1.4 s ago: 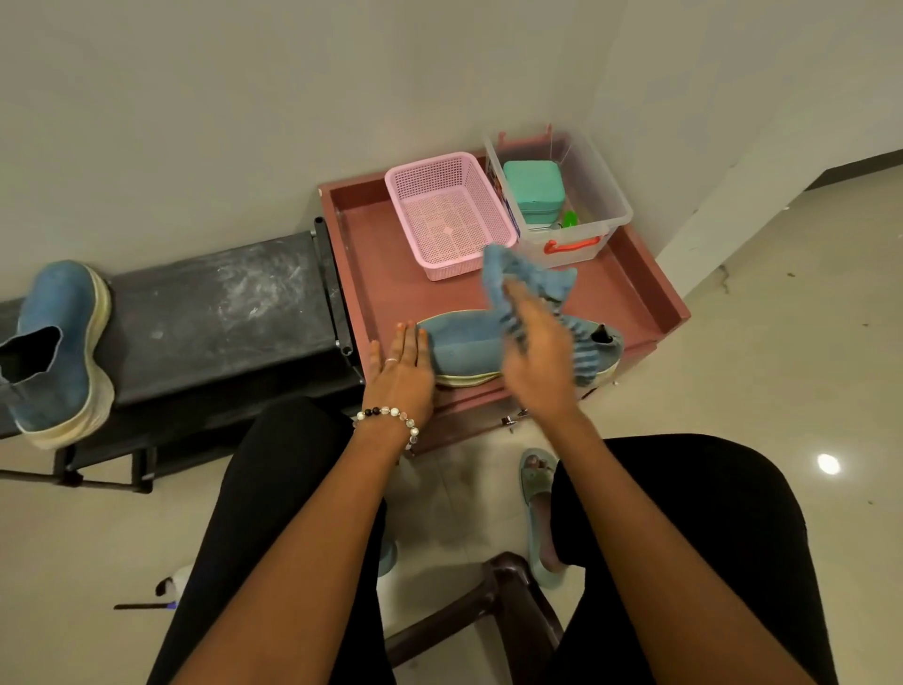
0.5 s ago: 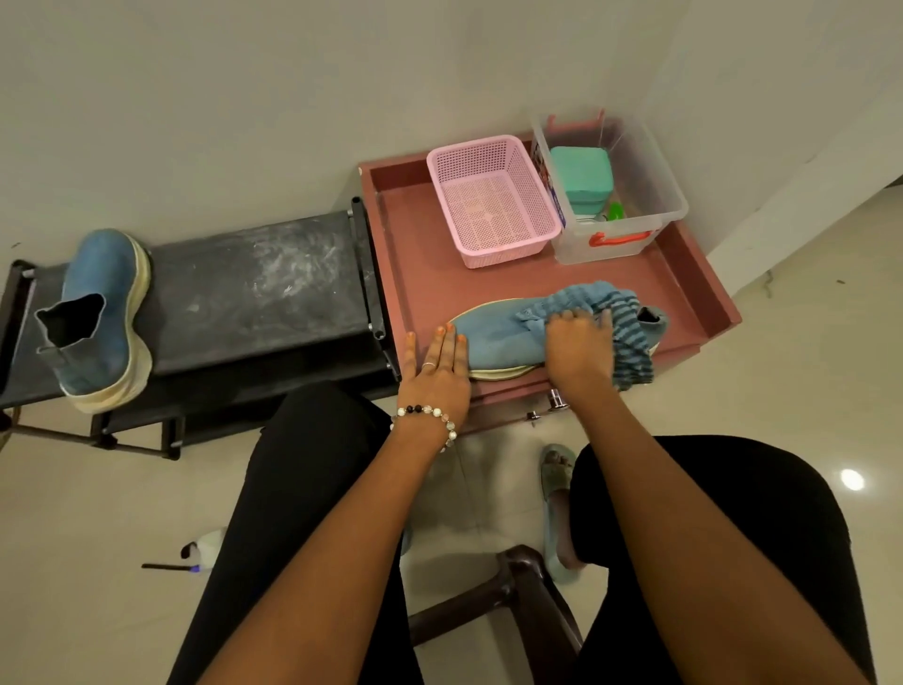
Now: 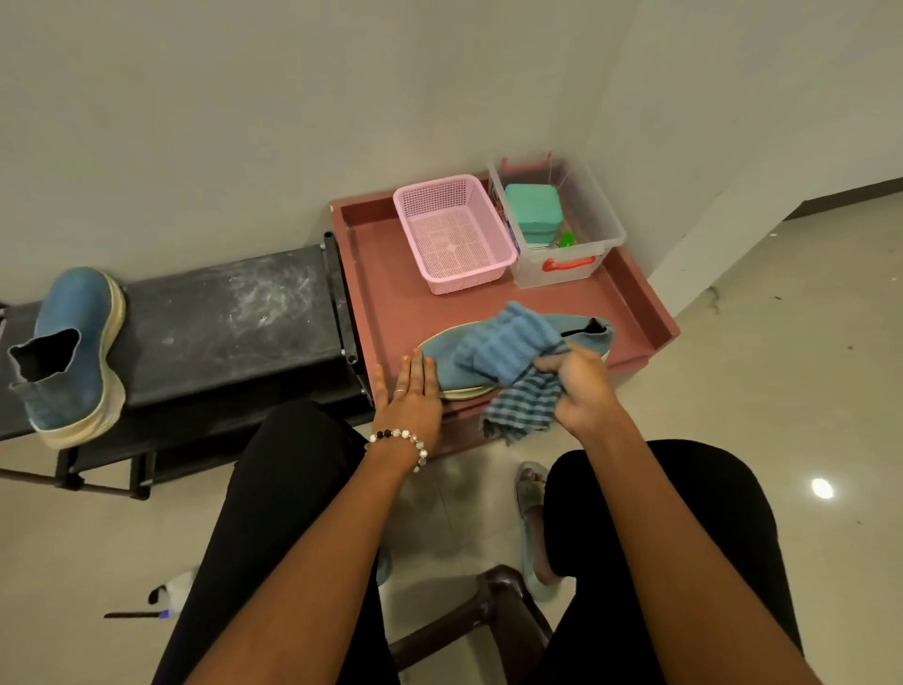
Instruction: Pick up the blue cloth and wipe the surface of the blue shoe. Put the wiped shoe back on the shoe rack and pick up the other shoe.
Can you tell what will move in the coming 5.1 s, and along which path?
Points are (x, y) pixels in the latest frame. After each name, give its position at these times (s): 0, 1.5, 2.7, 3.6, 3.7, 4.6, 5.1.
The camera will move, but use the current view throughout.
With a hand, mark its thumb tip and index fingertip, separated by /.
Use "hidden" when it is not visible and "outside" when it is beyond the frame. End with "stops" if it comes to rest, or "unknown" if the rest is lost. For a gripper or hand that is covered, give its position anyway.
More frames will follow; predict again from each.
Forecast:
blue striped cloth: (515, 364) (616, 298) stops
blue slip-on shoe: (494, 354) (517, 355) (273, 314) (210, 315) (214, 324) stops
blue slip-on shoe: (71, 356) (71, 356) (71, 356) (71, 356) (75, 354) (371, 276) (477, 335)
left hand: (419, 402)/(424, 351) (472, 331)/(484, 329) (205, 334)/(204, 314) outside (38, 366)/(8, 402) (244, 326)/(273, 331) (405, 329)/(420, 312)
right hand: (530, 368)/(520, 343) (555, 335)/(554, 311) (299, 322)/(313, 346) (137, 302)/(140, 308) (98, 326)/(107, 319) (369, 278)/(419, 263) (600, 335)/(599, 326)

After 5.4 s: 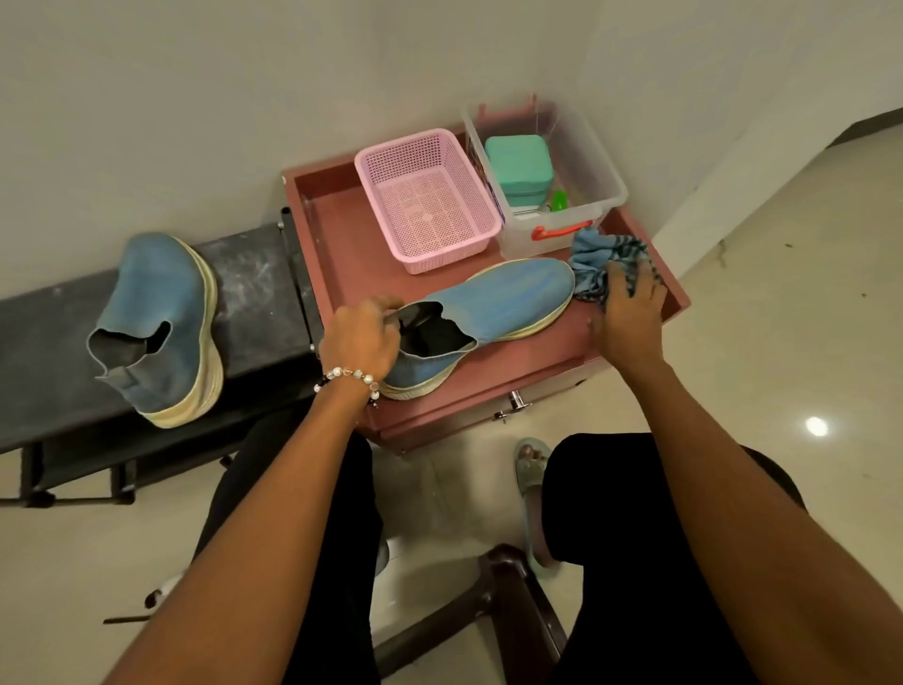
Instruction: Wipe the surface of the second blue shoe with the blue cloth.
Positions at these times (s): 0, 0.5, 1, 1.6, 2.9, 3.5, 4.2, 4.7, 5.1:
blue striped cloth: (610, 263) (592, 295) (519, 424) (583, 359) (468, 346) (442, 367) (447, 353) (444, 349) (436, 383)
blue slip-on shoe: (477, 316) (494, 310) (479, 326) (475, 323) (489, 313) stops
left hand: (389, 316)/(399, 295) (445, 306)/(445, 294) (509, 389)/(512, 385) (414, 359)/(392, 316) (413, 387)/(394, 302) (385, 363)/(394, 297) (371, 358)/(392, 295) (365, 356)/(392, 294) (361, 364)/(394, 297)
right hand: (600, 320)/(614, 270) (629, 284)/(632, 282) (568, 329)/(528, 352) (571, 355)/(569, 346) (477, 397)/(474, 344) (446, 417)/(422, 380) (429, 385)/(422, 371) (422, 383)/(425, 369) (464, 410)/(428, 396)

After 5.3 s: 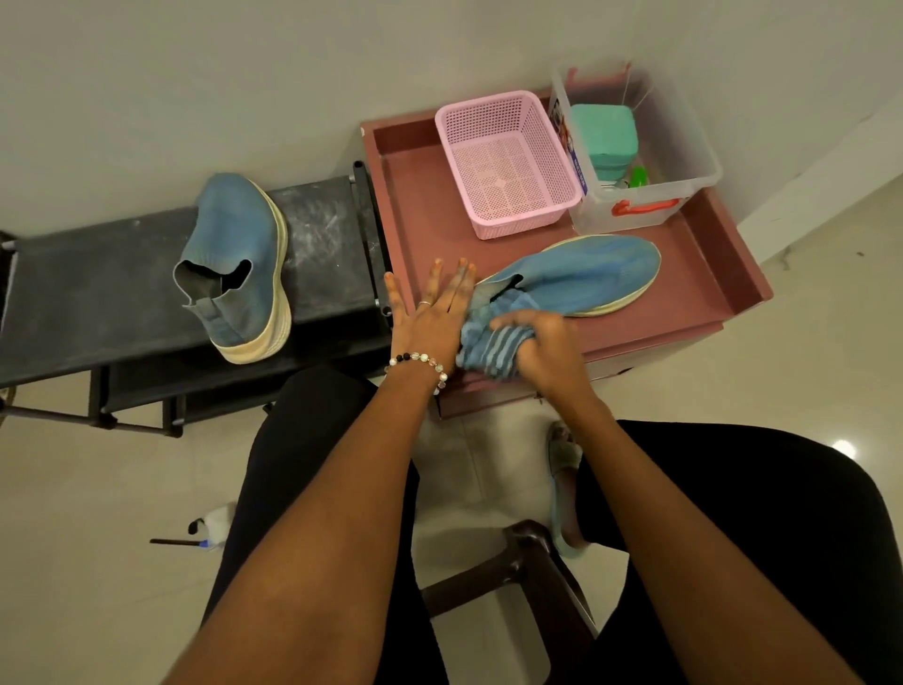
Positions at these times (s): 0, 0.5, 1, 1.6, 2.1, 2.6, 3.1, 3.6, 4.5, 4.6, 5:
blue striped cloth: (492, 336) (499, 320) (552, 310) (563, 311) (568, 317) (520, 331) (618, 290) (507, 317) (511, 328) (509, 335) (547, 328)
blue slip-on shoe: (562, 282) (563, 282) (558, 282) (563, 284) (565, 287) (571, 291) (551, 297) (574, 289) stops
left hand: (448, 327)/(469, 258) (439, 319)/(470, 258) (485, 360)/(469, 264) (487, 356)/(470, 263) (487, 354)/(471, 261) (465, 337)/(471, 258) (491, 361)/(473, 258) (443, 316)/(473, 254) (439, 312)/(475, 253) (448, 323)/(473, 255) (468, 338)/(473, 257)
right hand: (523, 333)/(492, 323) (503, 358)/(487, 327) (547, 324)/(550, 305) (566, 331)/(561, 306) (575, 341)/(573, 311) (542, 360)/(527, 331) (594, 296)/(600, 281) (506, 351)/(508, 308) (499, 364)/(487, 340) (528, 376)/(500, 336) (547, 366)/(545, 321)

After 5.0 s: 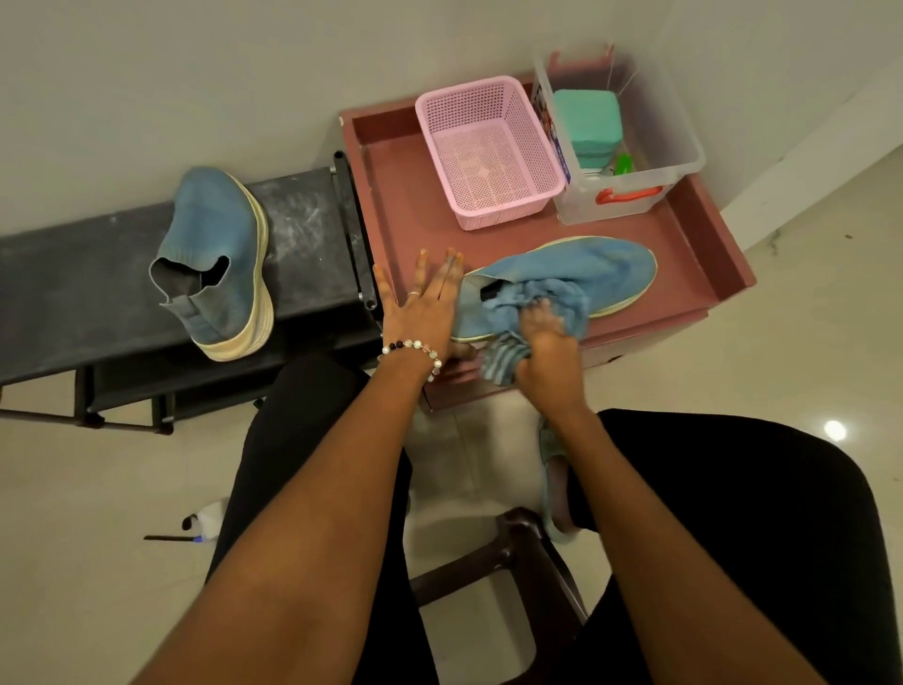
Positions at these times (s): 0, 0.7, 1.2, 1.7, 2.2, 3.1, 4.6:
blue striped cloth: (531, 319) (575, 326) (571, 327) (732, 286) (634, 293) (607, 298) (579, 303)
blue slip-on shoe: (556, 282) (554, 286) (559, 282) (546, 287) (548, 289) (538, 287) (530, 309)
left hand: (453, 331)/(455, 249) (478, 350)/(456, 248) (478, 348)/(455, 244) (536, 349)/(550, 307) (537, 351)/(557, 294) (532, 350)/(553, 297) (479, 371)/(510, 310)
right hand: (531, 357)/(529, 312) (609, 351)/(577, 312) (582, 322)/(561, 315) (716, 284)/(724, 280) (666, 329)/(636, 281) (634, 337)/(605, 299) (604, 335)/(589, 289)

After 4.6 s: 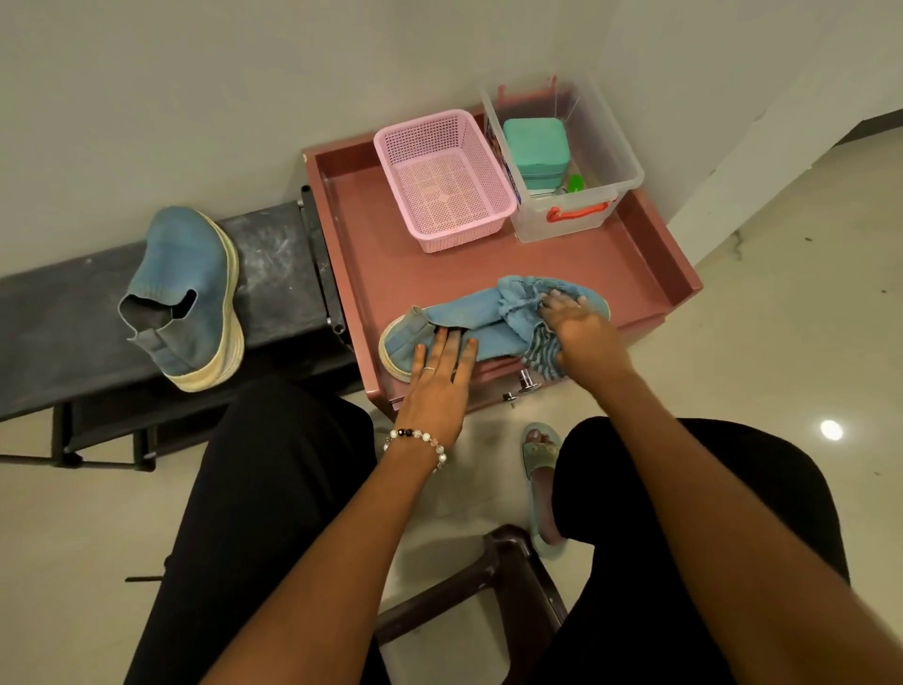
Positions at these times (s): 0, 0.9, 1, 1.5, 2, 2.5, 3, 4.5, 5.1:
blue striped cloth: (536, 315) (563, 314) (560, 318) (516, 317) (521, 336) (575, 314) (575, 311) (475, 314) (464, 346)
blue slip-on shoe: (487, 323) (505, 316) (504, 313) (509, 300) (507, 305) (506, 311) (505, 295) (487, 274) (488, 279)
left hand: (443, 387)/(468, 326) (489, 340)/(490, 290) (488, 333)/(491, 281) (475, 339)/(487, 276) (488, 338)/(492, 275) (455, 344)/(470, 300) (421, 375)/(442, 326) (421, 354)/(412, 289) (423, 352)/(422, 283)
right hand: (562, 344)/(545, 302) (596, 343)/(574, 309) (597, 354)/(570, 315) (508, 339)/(505, 312) (526, 379)/(519, 327) (611, 341)/(594, 297) (608, 331)/(590, 289) (519, 341)/(477, 306) (473, 316)/(445, 312)

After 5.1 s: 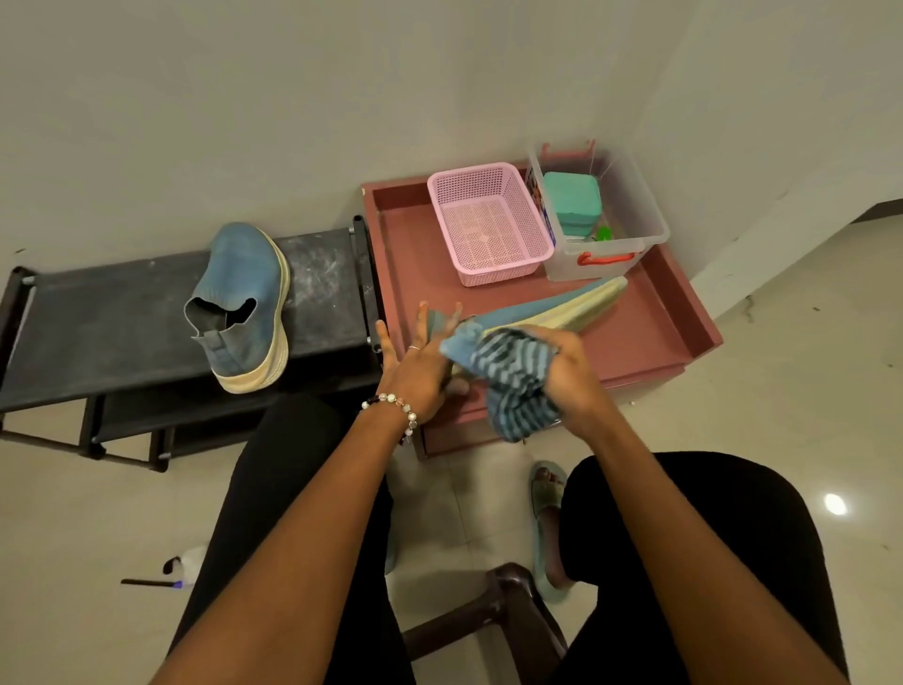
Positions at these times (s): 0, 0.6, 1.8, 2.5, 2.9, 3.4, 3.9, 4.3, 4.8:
blue striped cloth: (508, 373) (466, 360) (605, 326) (569, 330) (594, 314) (483, 354) (639, 348) (549, 382) (586, 342)
blue slip-on shoe: (529, 315) (529, 322) (520, 341) (512, 339) (521, 336) (545, 329) (526, 334) (507, 366) (513, 374)
left hand: (462, 376)/(468, 312) (461, 338)/(429, 289) (448, 380)/(457, 318) (446, 378)/(456, 315) (448, 376)/(459, 312) (470, 373)/(450, 316) (425, 351)/(474, 296) (435, 352)/(462, 309) (476, 381)/(491, 345)
right hand: (518, 346)/(493, 340) (471, 405)/(453, 347) (638, 335)/(636, 297) (597, 374)/(550, 338) (617, 332)/(614, 290) (482, 389)/(466, 340) (671, 330)/(655, 310) (569, 390)/(547, 360) (595, 370)/(588, 312)

